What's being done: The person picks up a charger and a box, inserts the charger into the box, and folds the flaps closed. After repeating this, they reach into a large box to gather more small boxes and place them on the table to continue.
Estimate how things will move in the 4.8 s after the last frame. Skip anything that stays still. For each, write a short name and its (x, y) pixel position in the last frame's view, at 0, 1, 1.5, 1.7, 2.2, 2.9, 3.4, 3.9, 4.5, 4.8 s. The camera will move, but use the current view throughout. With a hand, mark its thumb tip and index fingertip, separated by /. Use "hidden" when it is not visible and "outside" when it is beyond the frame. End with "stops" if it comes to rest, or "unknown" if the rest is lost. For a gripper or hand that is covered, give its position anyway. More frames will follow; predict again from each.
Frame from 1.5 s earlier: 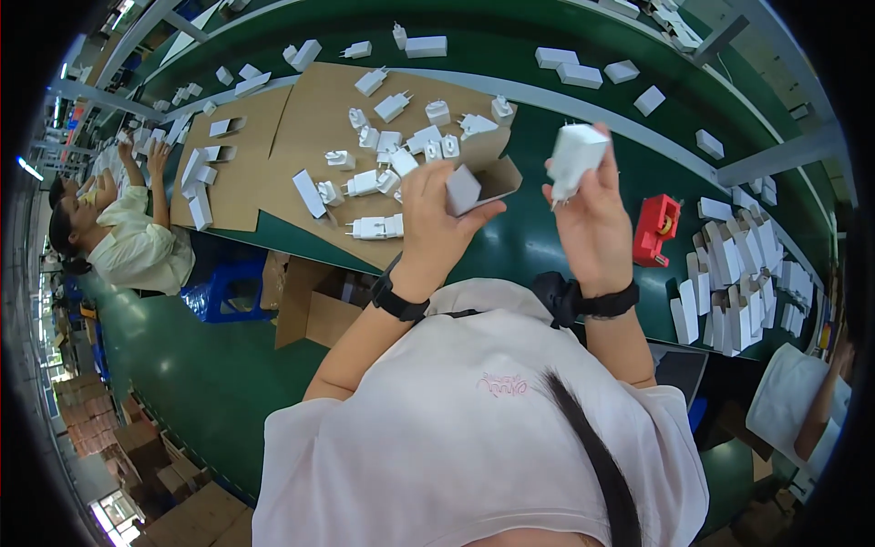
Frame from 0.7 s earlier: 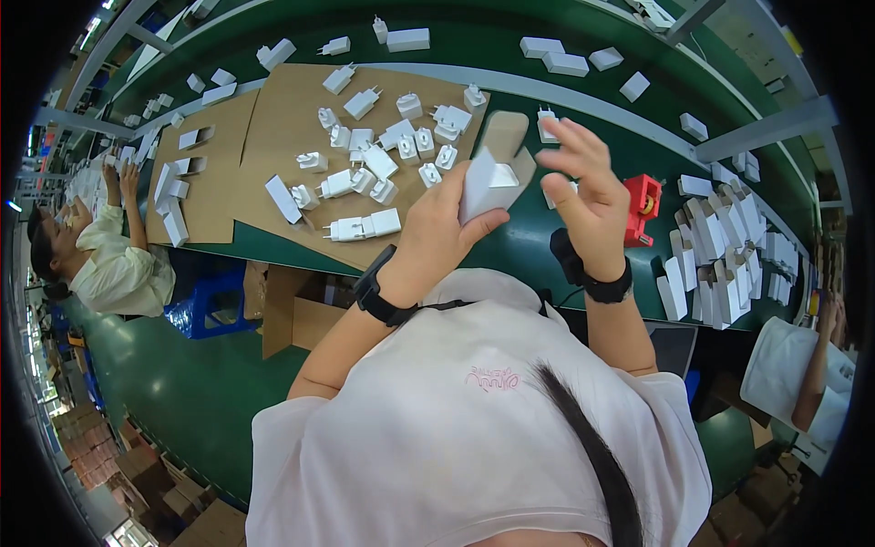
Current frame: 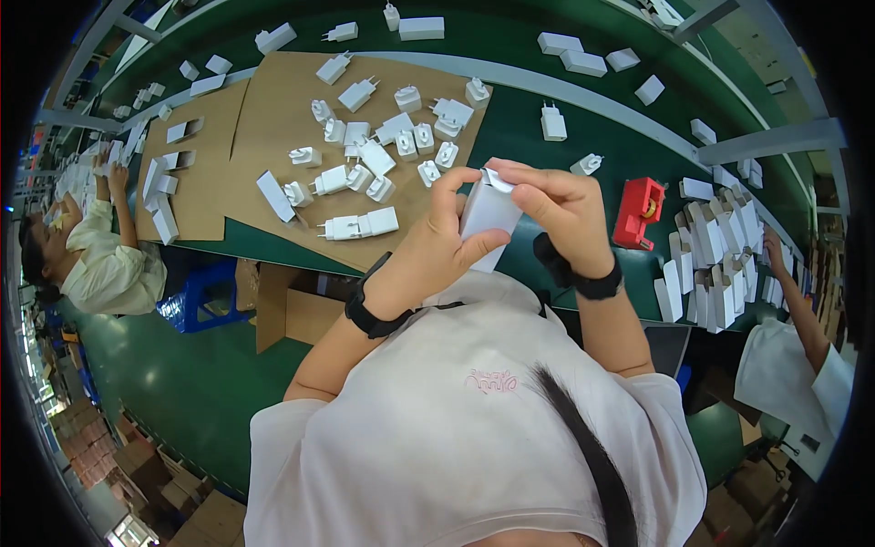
small white box: (488, 216) (538, 47) (569, 50) stops
small white box: (180, 131) (180, 131) (180, 131) (198, 126) (180, 114) (451, 161) (478, 170) (478, 177) (488, 187) (477, 186)
white charger: (391, 16) (391, 16) (391, 16) (391, 16) (426, 4) (472, 68) (487, 141) hidden hidden hidden
left hand: (505, 240)/(472, 176) (262, 155)/(247, 148) (180, 150)/(170, 134) (197, 124)/(194, 111) (185, 100)/(173, 93) (453, 181)/(416, 113) (490, 200)/(457, 133) (511, 197)/(484, 133) (490, 202)/(476, 136) (479, 190)/(463, 126)
right hand: (521, 186)/(505, 167) (550, 34)/(557, 27) (589, 120)/(583, 100) (603, 136)/(602, 117) (446, 38)/(464, 20) (536, 139)/(547, 74) (541, 153)/(528, 136) (505, 179)/(510, 147) (517, 164)/(499, 139) (490, 175)/(479, 141)

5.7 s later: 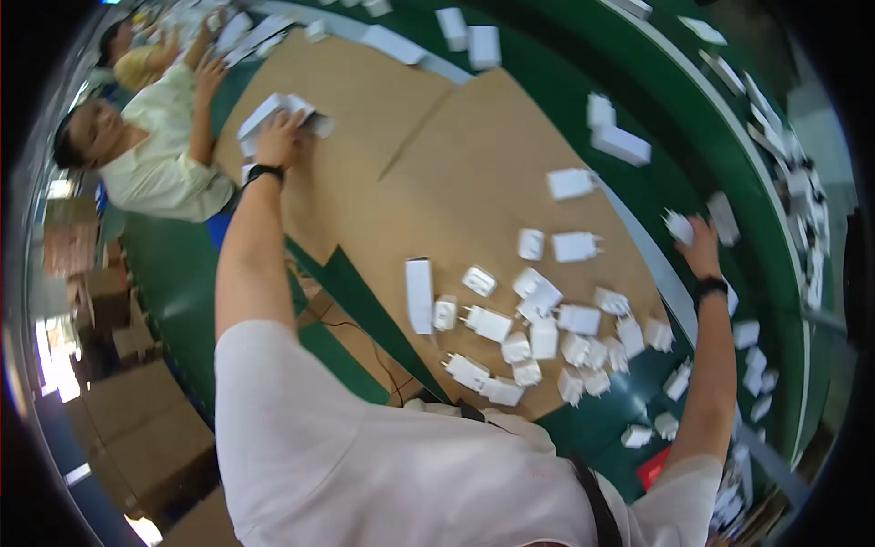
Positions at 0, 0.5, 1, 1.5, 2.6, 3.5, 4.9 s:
small white box: (306, 118) (374, 127) (597, 530) outside outside (720, 299) (747, 357)
white charger: (680, 227) (705, 297) (639, 457) hidden hidden hidden hidden
small white box: (253, 207) (253, 207) (253, 207) (253, 207) (253, 207) (253, 207) (589, 455)
white charger: (600, 111) (600, 111) (600, 111) (600, 111) (600, 111) (600, 111) (618, 457)
left hand: (292, 135)/(304, 110) (387, 143)/(362, 103) (587, 443)/(599, 417) (593, 481)/(612, 464) (591, 495)/(611, 474) (356, 227)/(327, 204) (578, 442)/(598, 410)
right hand: (682, 247)/(687, 216) (701, 317)/(717, 279) (631, 484)/(665, 470) (609, 503)/(620, 493) (613, 499)/(623, 481) (737, 288)/(739, 277) (614, 471)/(635, 440)

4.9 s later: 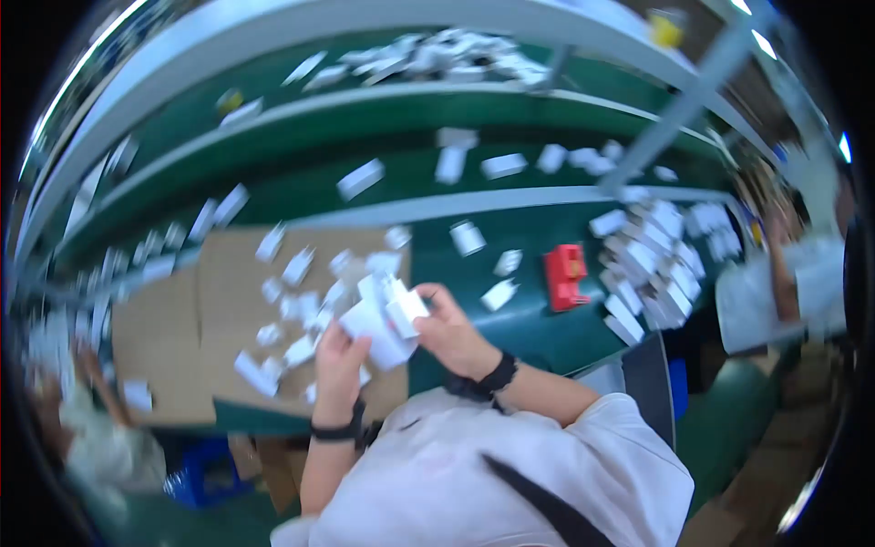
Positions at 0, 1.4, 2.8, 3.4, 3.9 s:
small white box: (372, 328) (433, 338) (412, 329) (393, 171) (375, 171)
left hand: (367, 334)/(360, 306) (454, 362)/(412, 321) (423, 351)/(383, 310) (174, 375)/(153, 376) (172, 385)/(160, 379)
right hand: (415, 319)/(411, 290) (449, 339)/(437, 328) (421, 337)/(404, 315) (389, 152)/(391, 145) (366, 185)/(360, 168)

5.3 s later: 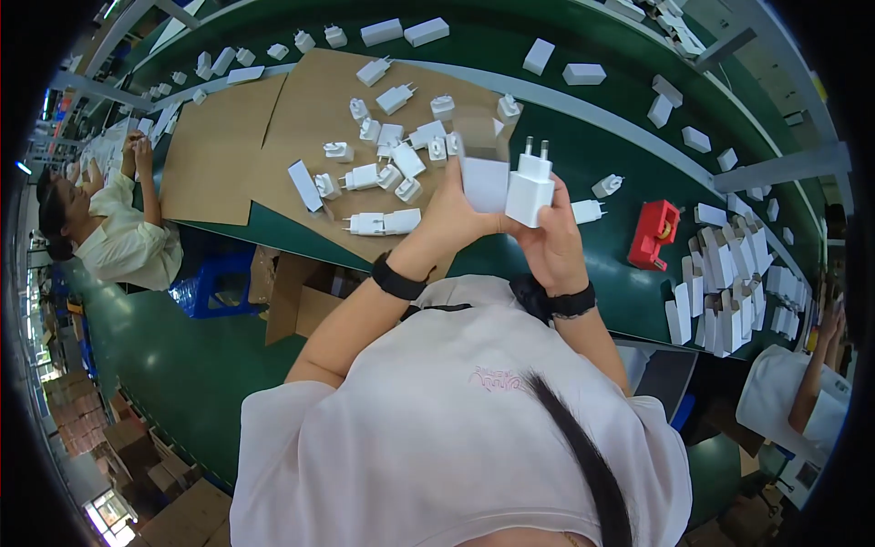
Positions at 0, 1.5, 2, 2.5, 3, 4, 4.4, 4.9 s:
small white box: (484, 175) (550, 233) (546, 239) (512, 194) (564, 54) hidden hidden hidden
large cardboard carton: (304, 297) (304, 297) (304, 297) (304, 297) (304, 297) (304, 297) (304, 297) (294, 328)
left hand: (520, 220)/(490, 162) (545, 263)/(547, 180) (526, 266)/(539, 199) (507, 246)/(477, 156) (147, 527)/(112, 512) outside (322, 371)/(324, 365) (343, 346)/(342, 342)
right hand: (558, 203)/(549, 164) (575, 238)/(583, 218) (571, 234)/(560, 212) (541, 163)/(535, 145) (552, 41)/(555, 35) (376, 373)/(358, 354) (353, 318)/(353, 295) (352, 377)/(354, 373)

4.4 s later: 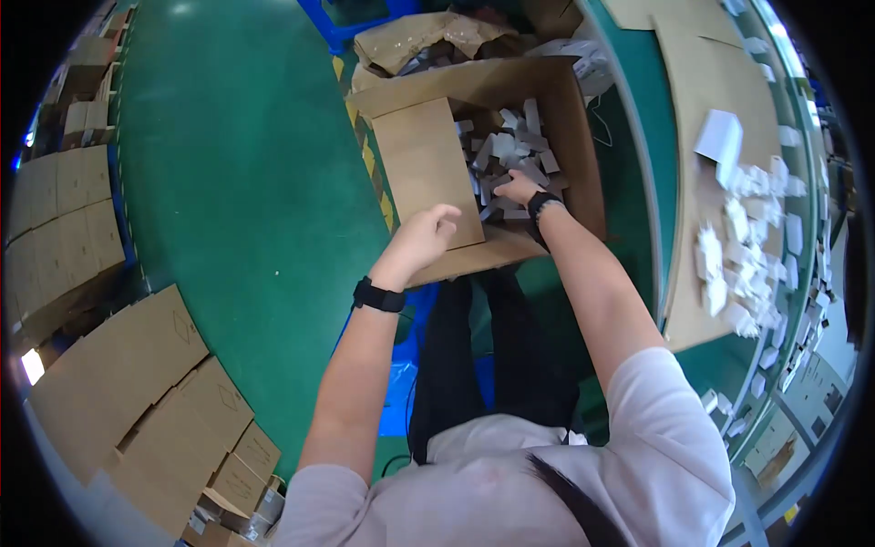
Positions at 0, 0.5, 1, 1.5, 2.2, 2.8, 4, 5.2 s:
large cardboard carton: (479, 164) (475, 143) (559, 139) stops
bunch of small white boxes: (509, 157) (509, 157) (509, 157) (509, 157) (534, 169) (525, 175) (531, 185) (808, 312)
left hand: (442, 225)/(445, 217) (452, 206)/(452, 200) (432, 123)/(420, 102) unknown
right hand: (489, 193)/(505, 171) (413, 240)/(415, 237) (542, 211)/(543, 192) (519, 194)/(524, 183) (546, 157)/(562, 145) (542, 146)/(544, 147) (552, 164)/(545, 164) (809, 328)/(802, 286)

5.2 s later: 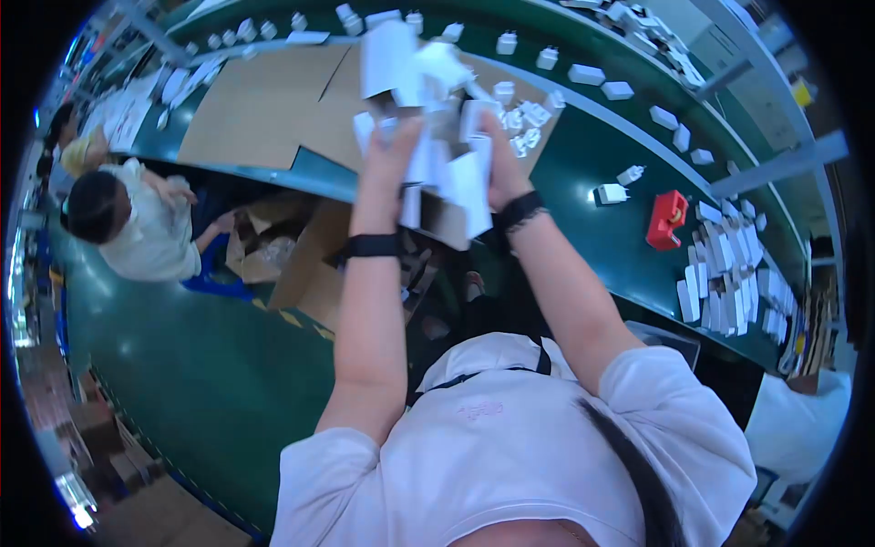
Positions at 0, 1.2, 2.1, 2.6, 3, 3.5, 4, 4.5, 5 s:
bunch of small white boxes: (431, 137) (606, 144) stops
small white box: hidden (620, 108) (548, 70) (589, 92) (601, 85) (609, 100) (605, 105) stops
white charger: (547, 57) (547, 57) (599, 66) (609, 97) (597, 102) hidden hidden hidden hidden
left hand: (412, 129)/(401, 123) (627, 99)/(618, 102) (565, 86)/(546, 67) (593, 108)/(582, 80) (613, 105)/(591, 72) (622, 116)/(605, 84) (609, 131)/(595, 87) stops
right hand: (479, 114)/(444, 119) (633, 151)/(642, 128) (600, 60)/(598, 49) (623, 87)/(621, 72) (628, 82)/(629, 69) (620, 96)/(614, 92) (618, 99)/(610, 90) (617, 104)/(610, 94) (613, 109)/(606, 95)

